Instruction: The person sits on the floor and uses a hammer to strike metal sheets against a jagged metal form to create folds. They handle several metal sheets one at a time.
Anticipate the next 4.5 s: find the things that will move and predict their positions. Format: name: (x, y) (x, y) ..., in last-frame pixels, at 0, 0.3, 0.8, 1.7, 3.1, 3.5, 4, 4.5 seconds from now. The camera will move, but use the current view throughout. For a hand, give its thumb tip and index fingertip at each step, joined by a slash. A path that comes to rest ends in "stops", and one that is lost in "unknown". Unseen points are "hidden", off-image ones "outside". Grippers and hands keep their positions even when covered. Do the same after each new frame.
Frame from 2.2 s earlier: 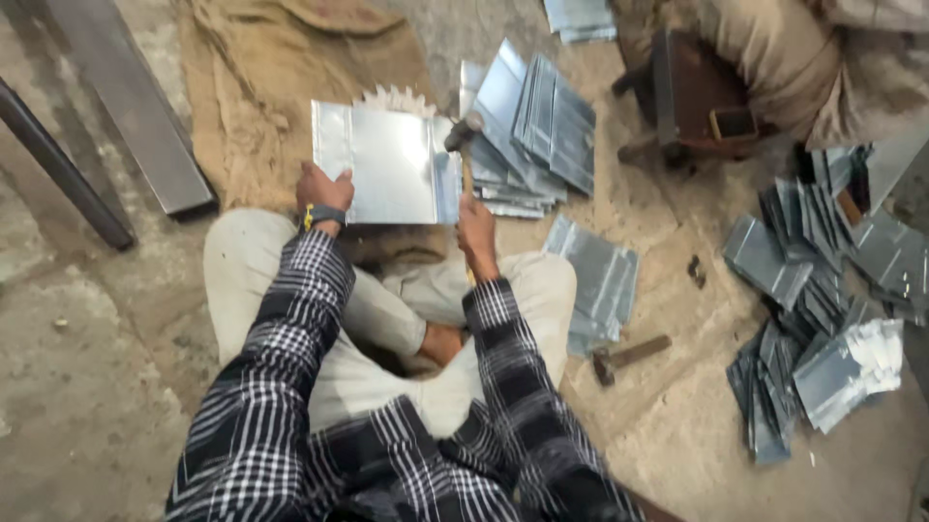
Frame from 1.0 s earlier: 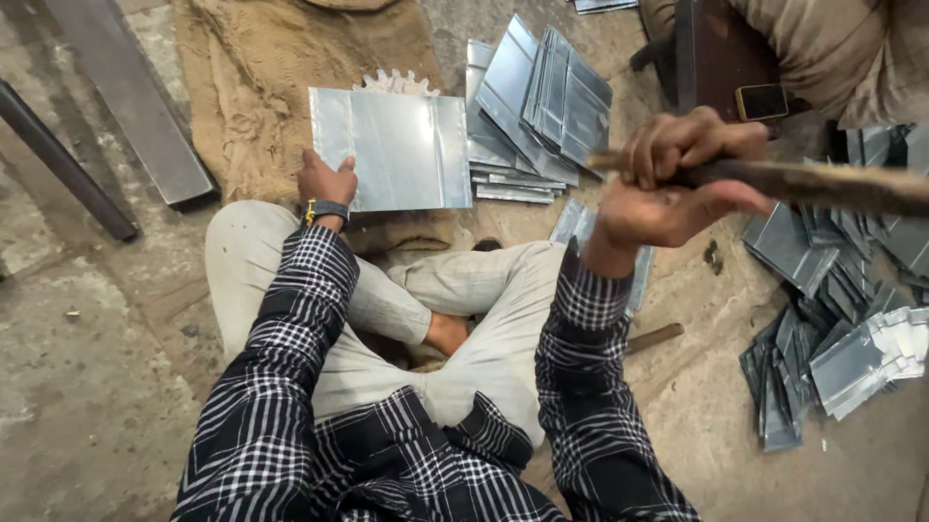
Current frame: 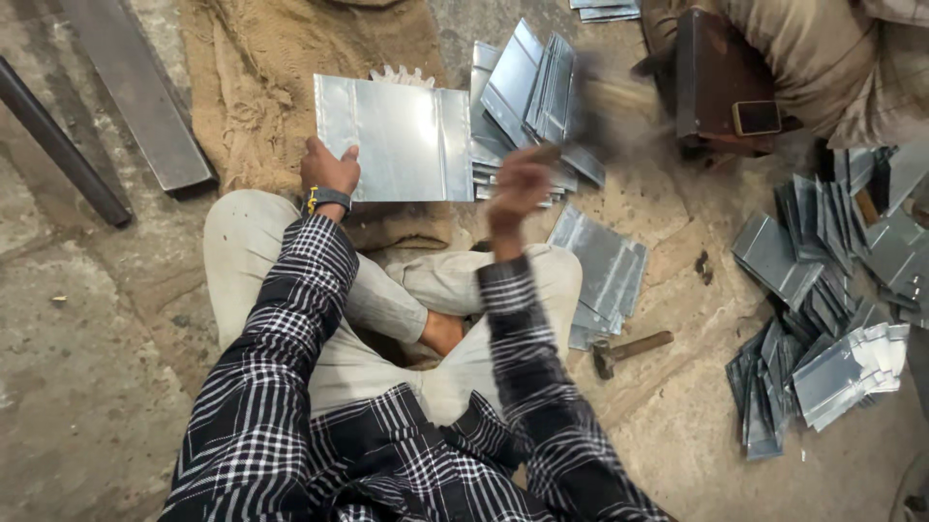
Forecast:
shiny creased metal sheet: (393, 141) (397, 136) (388, 130) (392, 123) (392, 108) (391, 101) stops
large wooden-handled hammer: (578, 133) (519, 123) (544, 144) (462, 151) (755, 216) (501, 127) (553, 130) (712, 119)
left hand: (357, 145)/(319, 144) (358, 136)/(317, 129) (349, 135)/(313, 134) (356, 126)/(321, 127) (354, 110)/(318, 109) (354, 100)/(317, 99) (353, 102)/(317, 103) (352, 95)/(313, 92)
right hand: (529, 165)/(519, 151) (516, 173)/(502, 184) (503, 171)/(506, 152) (466, 173)/(465, 186) (606, 183)/(586, 164) (496, 168)/(481, 189) (515, 155)/(508, 164) (620, 168)/(598, 162)

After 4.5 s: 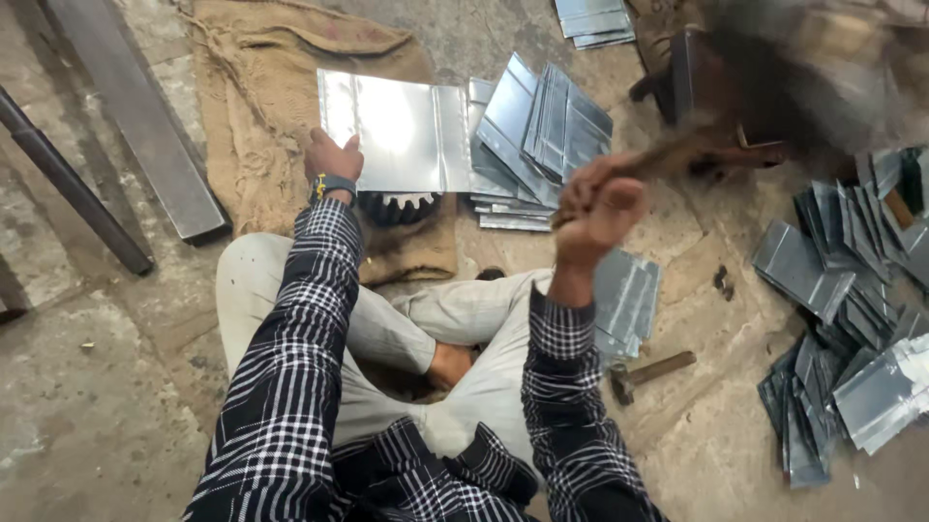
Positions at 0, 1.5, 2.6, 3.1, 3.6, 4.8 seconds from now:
large wooden-handled hammer: (704, 138) (764, 174) (467, 176) (701, 249) (562, 166) (504, 168)
right hand: (615, 192)/(595, 186) (638, 220)/(604, 203) (482, 213)/(483, 205) (569, 241)/(553, 222) (536, 224)/(520, 237) (490, 217)/(482, 229)

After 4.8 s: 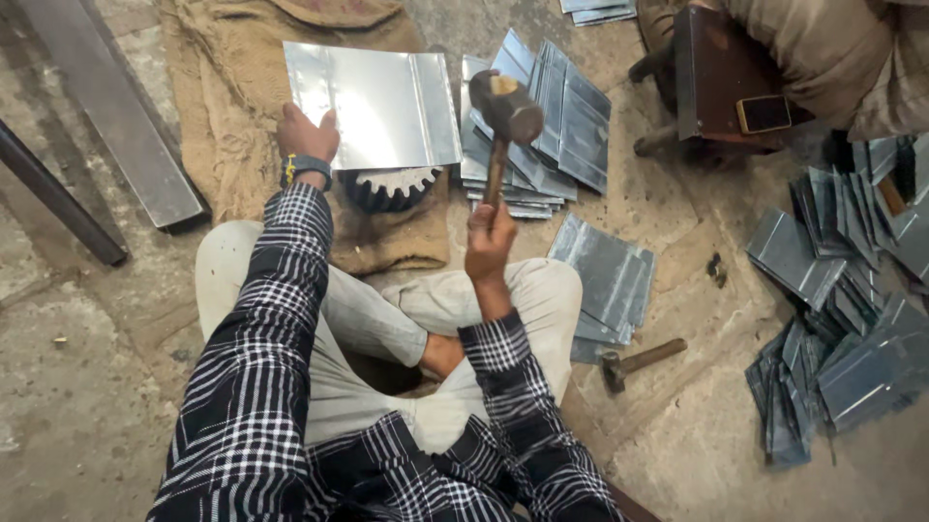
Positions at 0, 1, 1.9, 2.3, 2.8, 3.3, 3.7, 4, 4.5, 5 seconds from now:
shiny creased metal sheet: (373, 107) (382, 159) (382, 179) (380, 178) (381, 176) (375, 177) (357, 172) stops
large wooden-handled hammer: (498, 152) (475, 144) (464, 135) (439, 162) (447, 151) (446, 159) (529, 116) (461, 148) (467, 134) (484, 131)
left hand: (336, 106)/(294, 104) (340, 165)/(301, 163) (340, 185)/(302, 183) (341, 185)/(302, 182) (342, 185)/(304, 183) (336, 182)/(300, 181) (321, 184)/(275, 178) stops
right hand: (482, 203)/(474, 216) (477, 200)/(467, 217) (471, 188)/(460, 206) (457, 187)/(450, 204) (458, 184)/(451, 198) (455, 194)/(445, 213) (510, 187)/(497, 197) (465, 185)/(464, 192) (471, 186)/(462, 201) (472, 192)/(464, 203)

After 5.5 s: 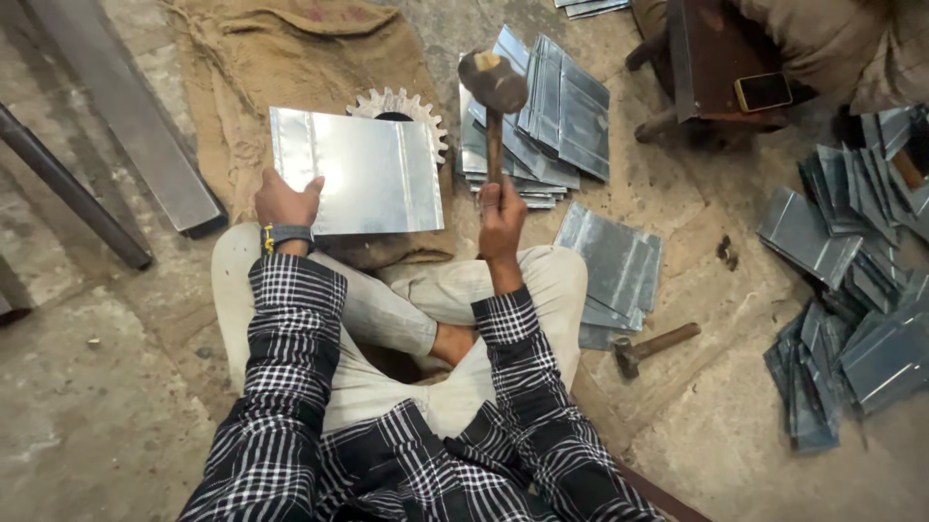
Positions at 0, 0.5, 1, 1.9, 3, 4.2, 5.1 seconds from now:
shiny creased metal sheet: (357, 173) (357, 165) (358, 162) (360, 168) (362, 173) (362, 153) (359, 142)
large wooden-handled hammer: (493, 130) (487, 132) (490, 129) (461, 156) (480, 134) (484, 128) (466, 129)
left hand: (321, 181)/(279, 179) (322, 174)/(281, 174) (324, 172)/(282, 173) (327, 178)/(283, 174) (327, 184)/(284, 182) (331, 163)/(288, 163) (326, 151)/(284, 153)

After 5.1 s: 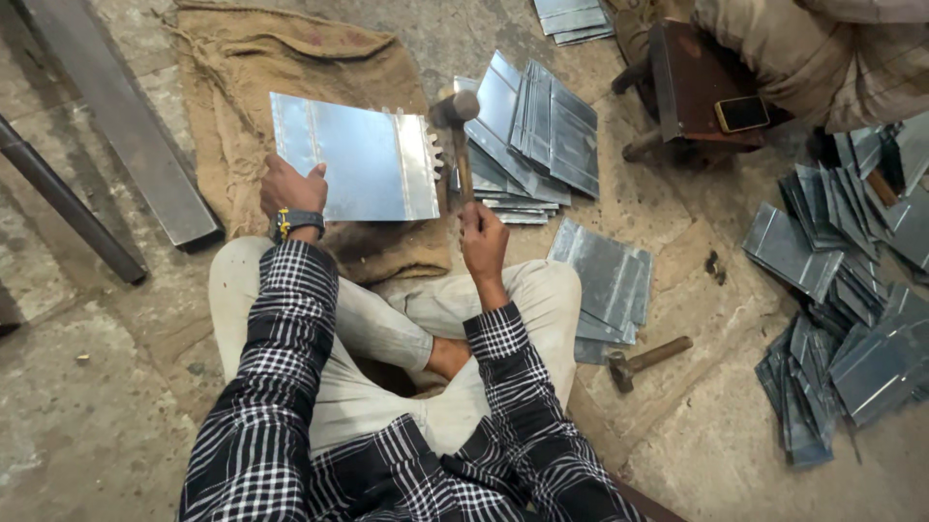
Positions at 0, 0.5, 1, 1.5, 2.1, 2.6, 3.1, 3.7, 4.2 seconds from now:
shiny creased metal sheet: (356, 161) (354, 153) (354, 146) (349, 140) (338, 127) (349, 121) stops
large wooden-handled hammer: (460, 148) (465, 157) (457, 166) (467, 161) (485, 159) (472, 161) (474, 164) (466, 170) (462, 164)
left hand: (323, 169)/(281, 171) (322, 160)/(276, 157) (322, 151)/(277, 150) (318, 145)/(273, 144) (309, 130)/(262, 130) (319, 124)/(273, 122) (315, 116)/(269, 114) stops
right hand: (469, 208)/(463, 220) (474, 213)/(466, 225) (475, 212)/(459, 228) (475, 213)/(462, 231) (483, 220)/(469, 232) (480, 219)/(468, 237) (482, 218)/(473, 236) (478, 224)/(469, 240) (474, 218)/(464, 233)

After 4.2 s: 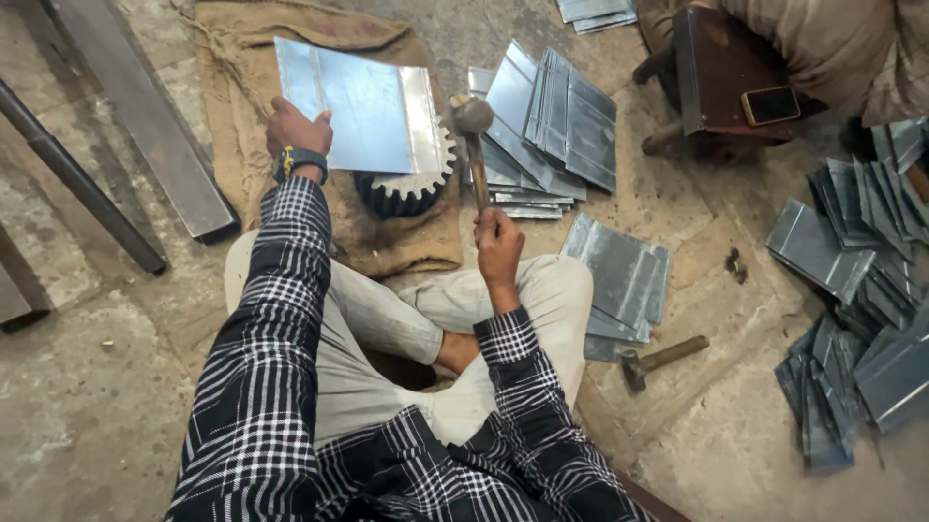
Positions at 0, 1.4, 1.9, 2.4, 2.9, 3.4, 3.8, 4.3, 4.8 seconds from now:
shiny creased metal sheet: (360, 109) (373, 125) (374, 129) (377, 141) (375, 141) (371, 137) (364, 130) stops
large wooden-handled hammer: (476, 157) (491, 154) (478, 165) (457, 185) (459, 185) (460, 187) (503, 153) (467, 172) (461, 172)
left hand: (330, 112)/(284, 108) (338, 121)/(293, 119) (342, 126)/(297, 124) (340, 132)/(306, 130) (345, 165)/(339, 165) (352, 167)/(336, 160) (343, 164)/(331, 153) (349, 163)/(339, 152) (347, 162)/(340, 152)
right hand: (487, 212)/(477, 226) (492, 205)/(487, 215) (483, 205)/(479, 218) (463, 212)/(465, 223) (461, 210)/(458, 218) (459, 219)/(472, 200) (492, 216)/(512, 184) (477, 218)/(487, 193) (473, 222)/(477, 197)

